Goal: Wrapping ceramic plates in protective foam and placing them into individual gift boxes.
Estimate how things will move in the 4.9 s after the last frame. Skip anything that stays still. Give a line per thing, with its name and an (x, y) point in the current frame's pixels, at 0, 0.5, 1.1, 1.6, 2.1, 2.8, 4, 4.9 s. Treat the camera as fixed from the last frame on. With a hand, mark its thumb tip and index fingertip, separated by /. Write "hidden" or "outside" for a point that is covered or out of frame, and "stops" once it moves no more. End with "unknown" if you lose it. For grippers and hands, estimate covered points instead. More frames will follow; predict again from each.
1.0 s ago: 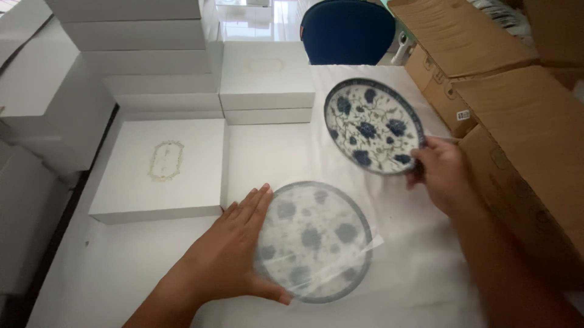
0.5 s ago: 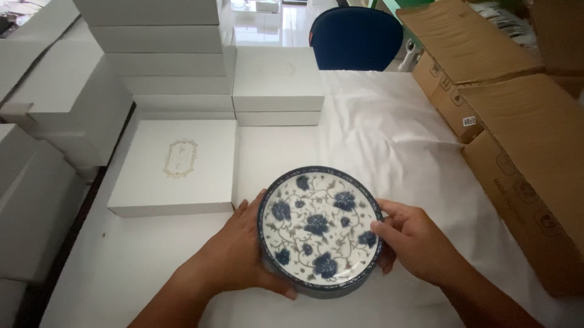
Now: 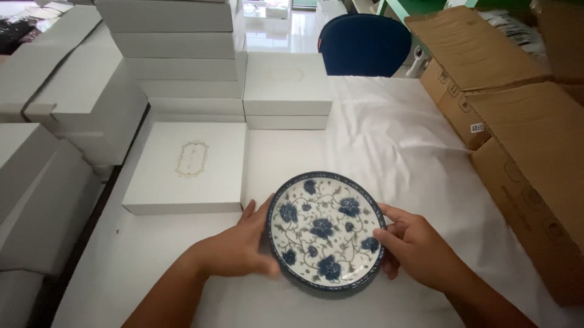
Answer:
blue floral ceramic plate: (326, 230) (331, 230) (332, 236) (376, 169) (383, 169) stops
translucent white foam sheet: hidden hidden (332, 242) (377, 176) (381, 175) (387, 173) stops
white gift box with gold emblem: (189, 164) (189, 164) (189, 164) (189, 164) (189, 163) (253, 146) (267, 195) (299, 199)
left hand: (285, 273)/(295, 192) (283, 226)/(280, 187) (285, 218)/(277, 171) (279, 201)/(280, 183) (178, 171)/(147, 155) (225, 195)/(217, 151) (270, 222)/(223, 184) (281, 222)/(267, 224)
right hand: (374, 232)/(368, 204) (376, 229)/(363, 204) (363, 223)/(358, 216) (408, 183)/(402, 177) (370, 166)/(391, 140) (272, 241)/(285, 170) (300, 214)/(292, 188) (332, 203)/(346, 191)

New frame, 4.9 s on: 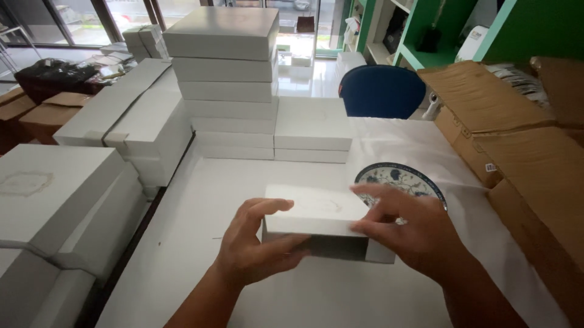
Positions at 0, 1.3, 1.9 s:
white gift box with gold emblem: (325, 220) (304, 197) (297, 193)
left hand: (307, 241)/(296, 241) (242, 220)/(256, 192) (227, 213)/(255, 188)
right hand: (355, 224)/(367, 214) (367, 201)/(351, 191) (373, 170)/(359, 174)

